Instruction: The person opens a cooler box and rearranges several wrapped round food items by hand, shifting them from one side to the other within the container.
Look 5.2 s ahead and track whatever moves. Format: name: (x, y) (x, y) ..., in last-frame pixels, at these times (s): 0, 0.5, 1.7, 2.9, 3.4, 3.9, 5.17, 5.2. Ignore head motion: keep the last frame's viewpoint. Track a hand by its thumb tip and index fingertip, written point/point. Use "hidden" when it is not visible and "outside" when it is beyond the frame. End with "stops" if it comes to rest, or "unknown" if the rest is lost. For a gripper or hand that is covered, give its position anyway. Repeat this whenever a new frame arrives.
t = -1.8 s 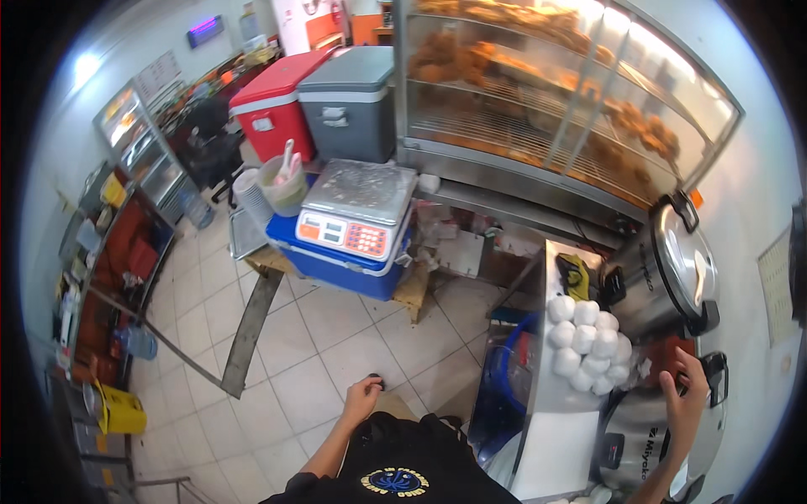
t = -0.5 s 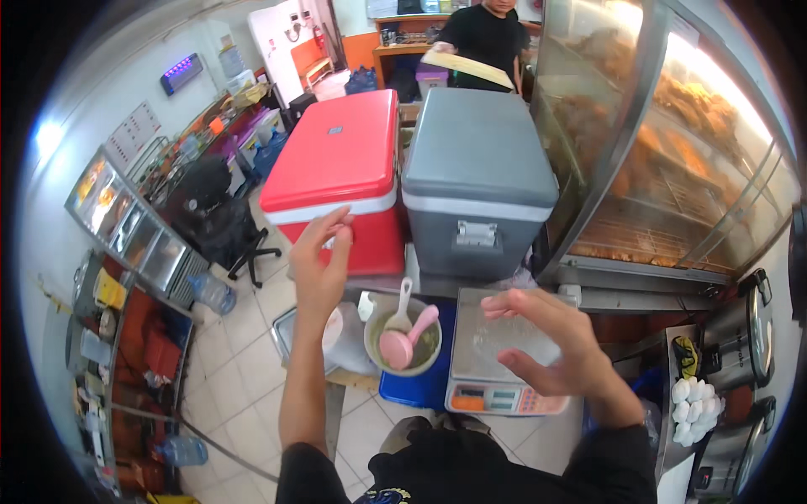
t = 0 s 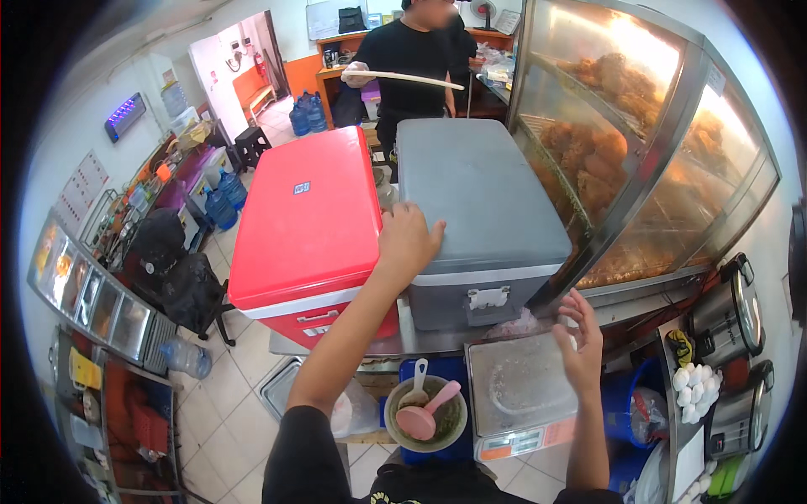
grey cooler lid: (477, 192) (471, 192) (566, 152) (576, 176) stops
white wrapped ball: hidden hidden (432, 224) (432, 224) (432, 224) (420, 237) (420, 188) (420, 188)
left hand: (441, 224)/(409, 207) (434, 185)/(395, 185) (585, 64)/(577, 74) (411, 426)/(490, 374) (341, 214)/(364, 214) (396, 202)/(417, 193) (399, 210)/(409, 201) (398, 210)/(409, 201)
right hand: (554, 327)/(571, 290) (547, 287)/(563, 259) (573, 249)/(581, 236) (440, 203)/(445, 192) (424, 241)/(420, 221) (416, 257)/(416, 229) (431, 219)/(427, 191) (434, 227)/(431, 199)

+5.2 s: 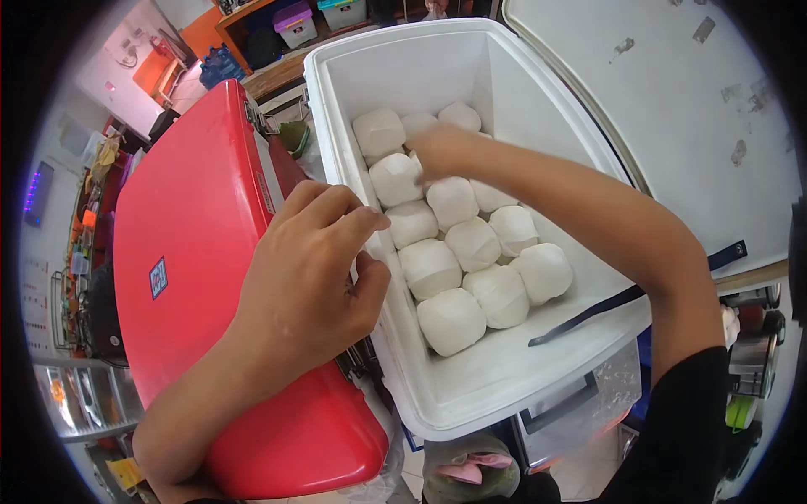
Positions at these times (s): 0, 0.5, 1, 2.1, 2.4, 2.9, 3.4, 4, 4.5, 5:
white wrapped ball: (380, 134) (380, 134) (380, 134) (376, 132) (373, 135) (401, 216) (414, 222) stops
white wrapped ball: (453, 202) (444, 190) (415, 112) (454, 201) stops
white wrapped ball: (430, 267) (430, 267) (430, 267) (430, 267) (430, 267) (430, 267) (430, 267) (414, 266) (377, 129) (373, 133)
right hand: (417, 194)/(400, 144) (438, 219)/(435, 158) (408, 135)/(408, 85) (391, 156)/(378, 108) (372, 159)/(355, 116) (412, 247)/(384, 195) (415, 268)/(401, 220) (422, 279)/(401, 238) (358, 114)/(378, 118) (386, 147)/(388, 107)

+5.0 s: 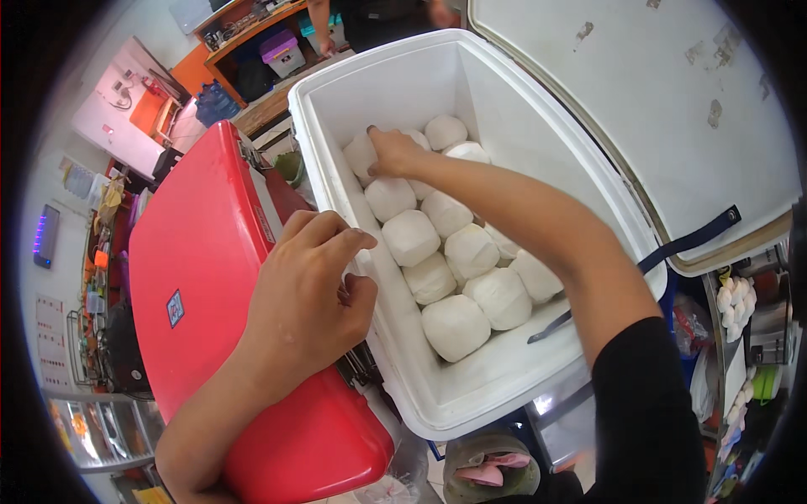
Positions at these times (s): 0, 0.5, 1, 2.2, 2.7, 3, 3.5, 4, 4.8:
white wrapped ball: (472, 249) (459, 267) (457, 260) (412, 128) (401, 141) stops
white wrapped ball: (503, 239) (503, 239) (503, 239) (503, 239) (498, 246) (489, 246) (460, 174) (434, 120) (441, 122)
right hand: (378, 167)/(376, 129) (453, 282)/(462, 232) (467, 283)/(479, 223) (404, 155)/(406, 107) (484, 254)/(513, 227) (490, 252)/(513, 203) (471, 189)/(468, 130) (436, 129)/(442, 97) (544, 302)/(518, 249)

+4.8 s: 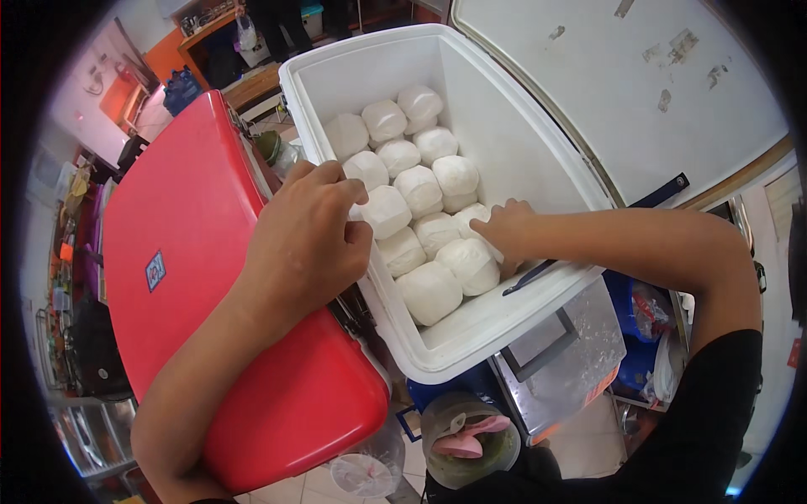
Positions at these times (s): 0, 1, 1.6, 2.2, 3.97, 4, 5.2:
white wrapped ball: (502, 246) (349, 142) (357, 153) stops
white wrapped ball: (467, 266) (467, 266) (460, 266) (402, 141) (395, 143) stops
white wrapped ball: hidden (502, 250) (502, 250) (502, 250) (502, 250) (496, 250) (431, 131)
right hand: (509, 274)/(483, 226) (347, 181)/(328, 142) (474, 306)/(440, 260) (409, 167)/(385, 117) (504, 261)/(469, 225) (509, 266)/(472, 230) (433, 154)/(421, 126)

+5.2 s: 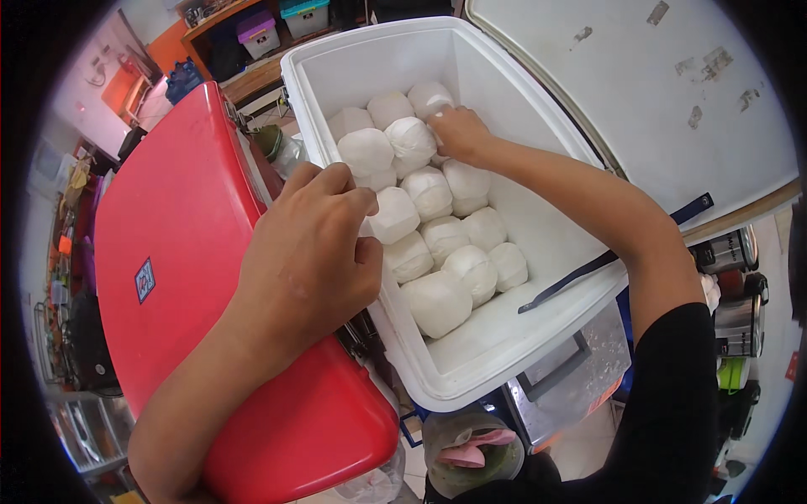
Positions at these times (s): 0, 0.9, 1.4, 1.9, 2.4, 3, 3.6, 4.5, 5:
white wrapped ball: (484, 228) (471, 228) (480, 229) (465, 177) (461, 187) (459, 165) (478, 165) stops
white wrapped ball: (470, 273) (470, 273) (470, 273) (470, 273) (470, 273) (470, 273) (466, 273) (420, 180) (423, 178)
right hand: (443, 154)/(431, 124) (480, 255)/(462, 217) (484, 255)/(468, 210) (476, 191)/(441, 140) (476, 198)/(441, 157) (472, 183)/(438, 148) (474, 282)/(453, 236) (425, 207)/(399, 164) (423, 207)/(397, 160)

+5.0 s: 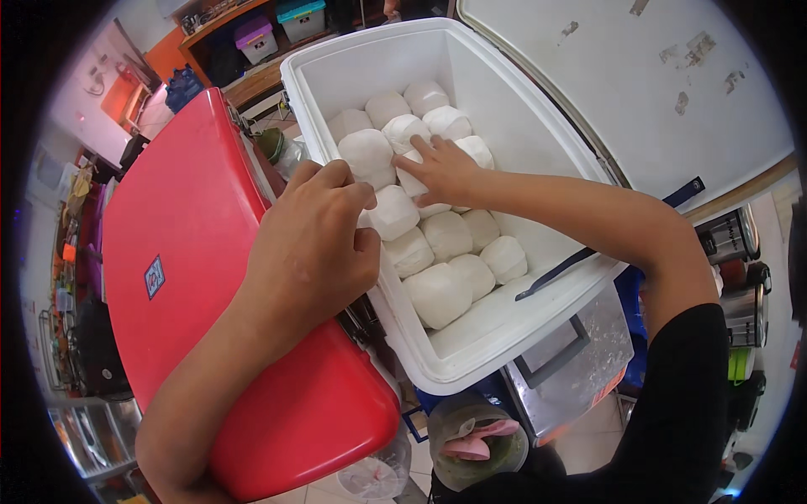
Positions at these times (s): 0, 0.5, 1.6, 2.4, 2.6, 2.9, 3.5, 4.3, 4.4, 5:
white wrapped ball: (438, 295) (423, 300) (344, 112) stops
white wrapped ball: hidden hidden (440, 290) (420, 305) (413, 262) (411, 117) (381, 99) (391, 99) stops
right hand: (421, 204)/(394, 159) (436, 342)/(416, 281) (343, 133)/(328, 100) (430, 330)/(402, 281) (428, 290)/(389, 244) (407, 146)/(385, 111) (377, 119)/(370, 84) (436, 337)/(404, 289) (428, 339)/(401, 280) (435, 323)/(402, 283)

